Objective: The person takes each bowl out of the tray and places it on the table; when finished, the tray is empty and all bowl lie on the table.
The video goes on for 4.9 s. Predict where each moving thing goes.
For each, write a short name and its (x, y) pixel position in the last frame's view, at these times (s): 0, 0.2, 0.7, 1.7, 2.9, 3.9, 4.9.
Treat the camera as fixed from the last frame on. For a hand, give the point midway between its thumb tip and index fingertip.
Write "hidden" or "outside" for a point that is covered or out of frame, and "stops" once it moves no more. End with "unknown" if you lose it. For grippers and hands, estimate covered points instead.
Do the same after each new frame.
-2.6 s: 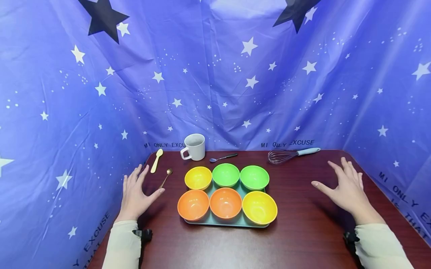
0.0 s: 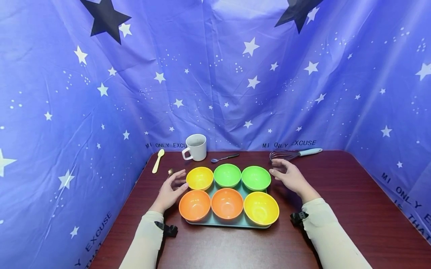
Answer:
green bowl: (256, 179) (256, 179) (256, 178) (257, 177) (273, 168) (279, 175) (278, 176)
right hand: (275, 166) (273, 169) (270, 173) (271, 172) (288, 164) (293, 171) (292, 173)

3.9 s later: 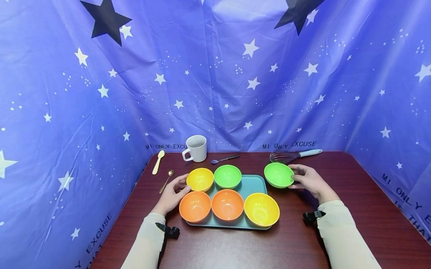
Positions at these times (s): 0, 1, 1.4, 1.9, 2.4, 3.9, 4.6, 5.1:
right hand: (293, 172) (292, 174) (293, 174) (297, 167) (292, 158) (243, 157) (237, 164) (237, 169)

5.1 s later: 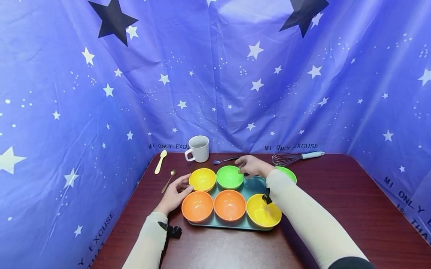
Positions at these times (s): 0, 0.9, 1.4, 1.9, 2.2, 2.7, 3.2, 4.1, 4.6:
green bowl: (230, 178) (230, 178) (232, 177) (235, 167) (237, 162) (244, 159) (261, 159) (285, 157) (296, 157)
right hand: (240, 169) (241, 172) (243, 170) (246, 161) (249, 156) (259, 153) (276, 154) (301, 155) (312, 155)

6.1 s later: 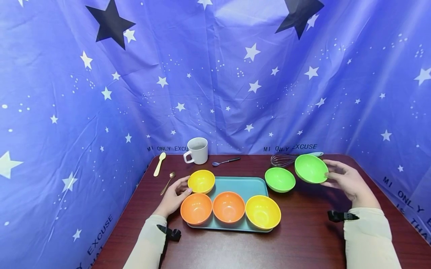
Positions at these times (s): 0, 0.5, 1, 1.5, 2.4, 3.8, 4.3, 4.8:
green bowl: (311, 169) (312, 176) (312, 179) (311, 182) stops
right hand: (327, 169) (328, 175) (326, 178) (326, 179) (327, 179) (319, 157) (303, 156) (286, 151)

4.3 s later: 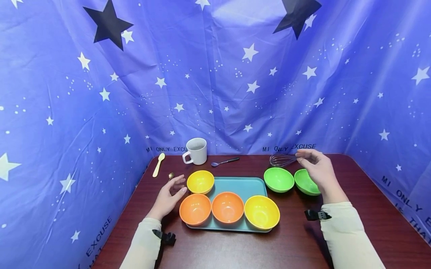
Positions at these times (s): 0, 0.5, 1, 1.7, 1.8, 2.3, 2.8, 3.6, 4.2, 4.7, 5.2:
left hand: (188, 183) (187, 189) (187, 197) (191, 205) (191, 206) stops
right hand: (302, 156) (285, 151) (266, 149) (245, 152) (243, 152) (234, 156) (226, 161) (216, 167) (212, 171) (211, 174) (212, 176)

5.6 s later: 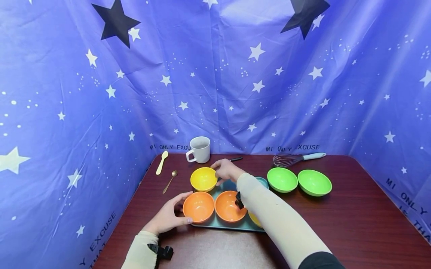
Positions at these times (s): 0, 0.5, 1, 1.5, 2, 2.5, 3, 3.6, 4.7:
yellow bowl: (204, 179) (206, 170) (212, 164) (227, 160) (246, 160) (266, 162) (284, 166) (304, 172) (350, 172)
right hand: (216, 174) (218, 166) (225, 159) (240, 155) (261, 155) (282, 158) (301, 163) (321, 171) (367, 177)

